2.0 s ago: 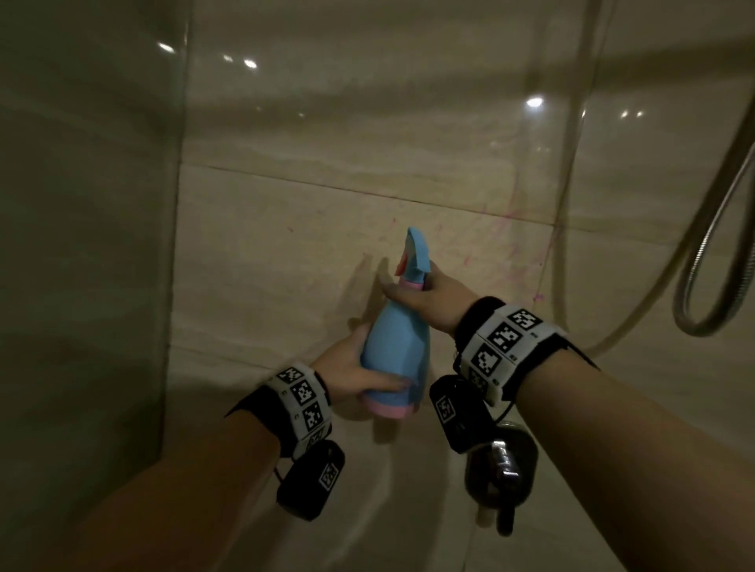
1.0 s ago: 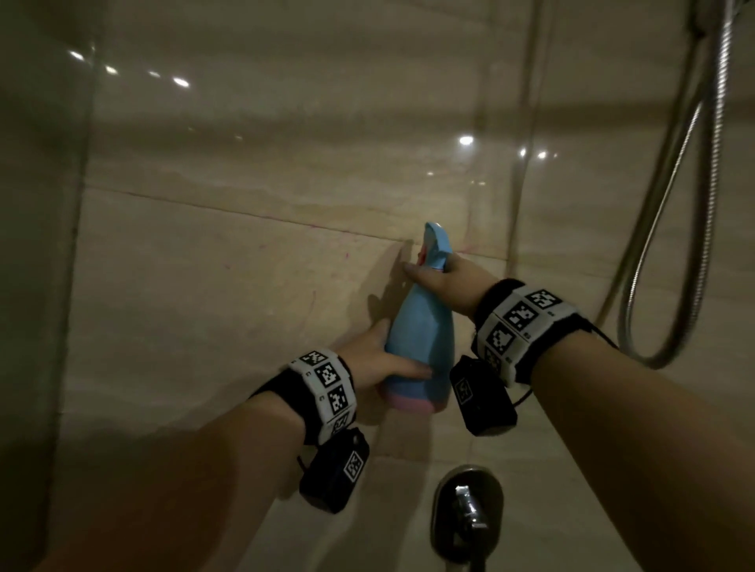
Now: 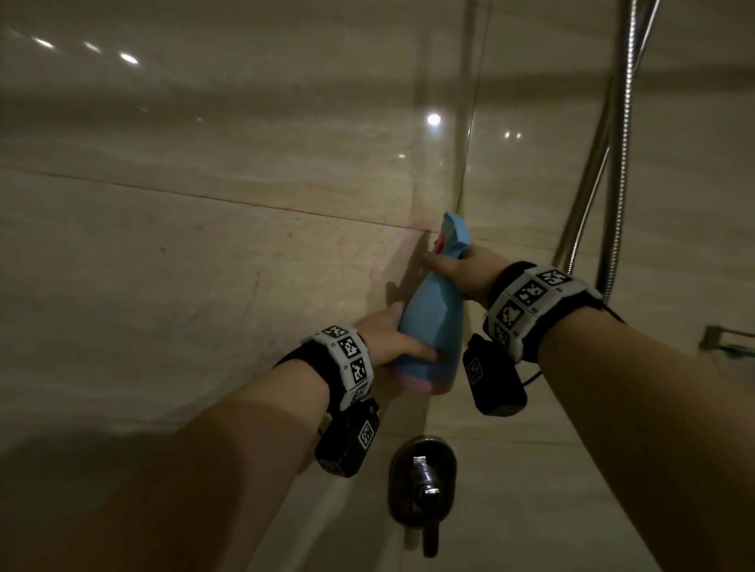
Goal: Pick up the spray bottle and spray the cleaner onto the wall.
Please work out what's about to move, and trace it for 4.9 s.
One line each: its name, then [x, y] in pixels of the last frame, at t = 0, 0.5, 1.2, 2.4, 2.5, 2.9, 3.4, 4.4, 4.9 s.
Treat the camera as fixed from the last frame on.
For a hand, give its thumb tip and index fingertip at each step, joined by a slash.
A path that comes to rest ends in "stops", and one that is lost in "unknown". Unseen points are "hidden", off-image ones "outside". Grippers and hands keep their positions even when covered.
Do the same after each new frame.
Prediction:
blue spray bottle: [434, 314] [423, 334] [307, 385] [175, 466] [187, 480] [201, 503] [278, 518] [338, 531] [384, 556]
left hand: [446, 355]/[425, 315] [434, 377]/[414, 334] [315, 443]/[304, 385] [159, 555]/[177, 486] [172, 568]/[188, 494] outside/[214, 517] outside/[275, 526] outside/[327, 538] outside/[378, 547]
right hand: [412, 253]/[432, 264] [405, 271]/[427, 272] [292, 319]/[310, 320] [155, 402]/[179, 392] [166, 415]/[191, 401] [192, 433]/[209, 432] [271, 448]/[295, 432] [320, 441]/[350, 442] [387, 472]/[396, 472]

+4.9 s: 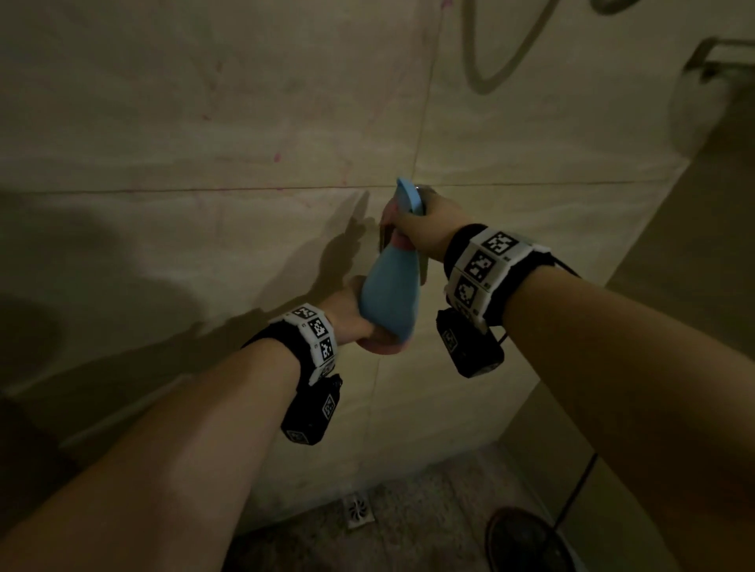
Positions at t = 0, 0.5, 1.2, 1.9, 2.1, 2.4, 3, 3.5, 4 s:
blue spray bottle: [393, 281] [484, 306] [493, 382] [466, 441] [461, 453] [456, 471] [455, 505] [454, 521] [452, 520]
left hand: [394, 332]/[380, 282] [482, 349]/[453, 309] [494, 406]/[472, 378] [465, 458]/[452, 434] [460, 471]/[449, 448] [455, 488]/[445, 467] [451, 512]/[448, 493] [447, 535]/[446, 510] [443, 532]/[445, 515]
right hand: [394, 207]/[398, 213] [508, 243]/[515, 259] [510, 341]/[512, 348] [474, 417]/[478, 419] [466, 432]/[471, 432] [461, 451]/[464, 453] [462, 488]/[463, 489] [460, 504]/[459, 511] [457, 509]/[455, 505]

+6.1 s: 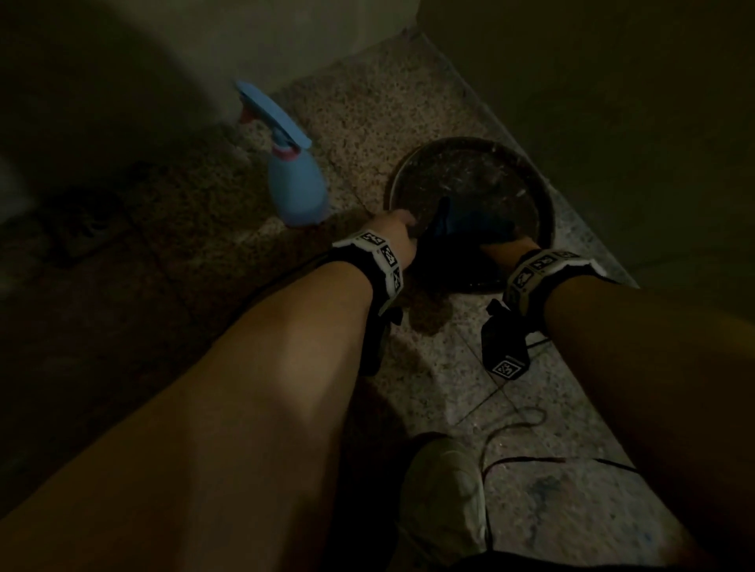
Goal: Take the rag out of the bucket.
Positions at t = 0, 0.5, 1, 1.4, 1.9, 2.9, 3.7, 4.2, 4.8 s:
dark teal rag: [460, 242] [454, 239] [444, 240] [434, 228] [443, 189] hidden hidden hidden hidden
left hand: [413, 236]/[409, 219] [404, 236]/[402, 226] [394, 239]/[395, 232] [387, 226]/[387, 222] [421, 194]/[400, 177] unknown

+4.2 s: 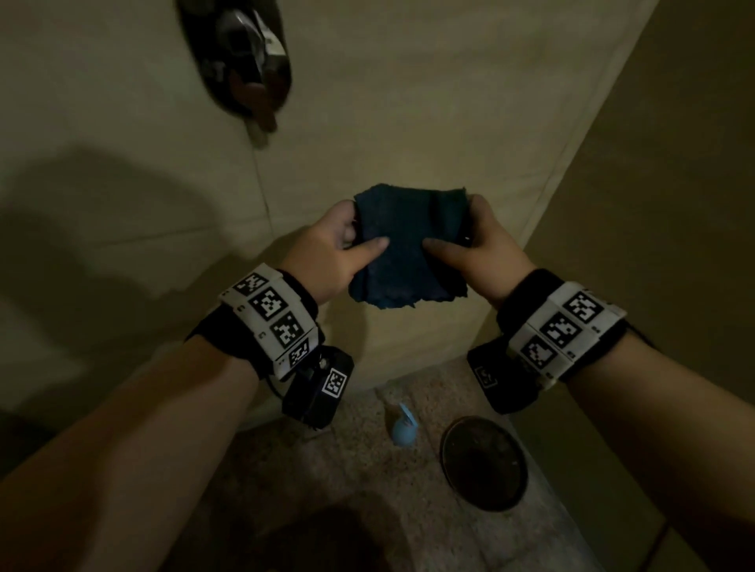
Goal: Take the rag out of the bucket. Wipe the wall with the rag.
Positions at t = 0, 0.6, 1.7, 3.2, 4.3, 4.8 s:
dark teal rag: [410, 245] outside hidden hidden hidden hidden
left hand: [380, 239]/[378, 208] outside unknown
right hand: [423, 235]/[439, 205] outside unknown

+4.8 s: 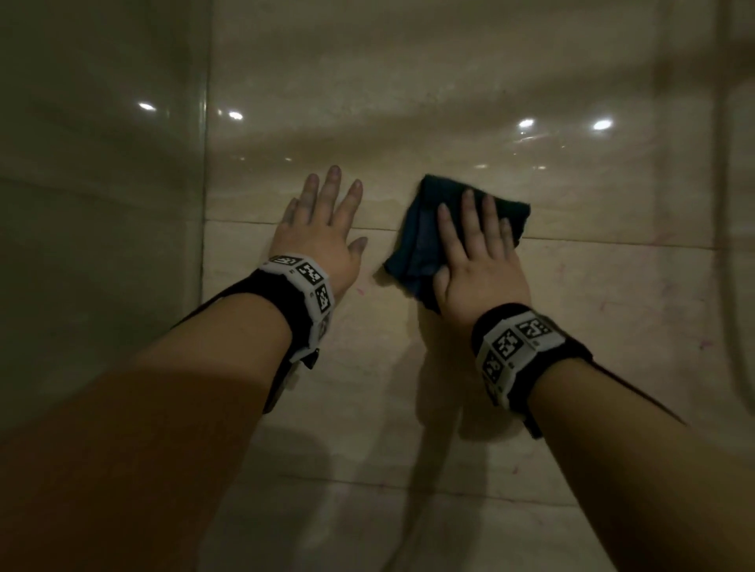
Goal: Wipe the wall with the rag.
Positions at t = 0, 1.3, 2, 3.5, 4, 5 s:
dark teal rag: [451, 238] [541, 208] [572, 259] [671, 198] [691, 286] [650, 275]
left hand: [366, 233]/[354, 176] [454, 226]/[450, 170] [488, 227]/[480, 167] [544, 231]/[542, 176] [576, 249]/[579, 189] [528, 256]/[524, 191]
right hand: [435, 261]/[444, 198] [528, 230]/[539, 169] [558, 282]/[572, 219] [655, 224]/[669, 160] [670, 301]/[694, 250] [626, 289]/[646, 237]

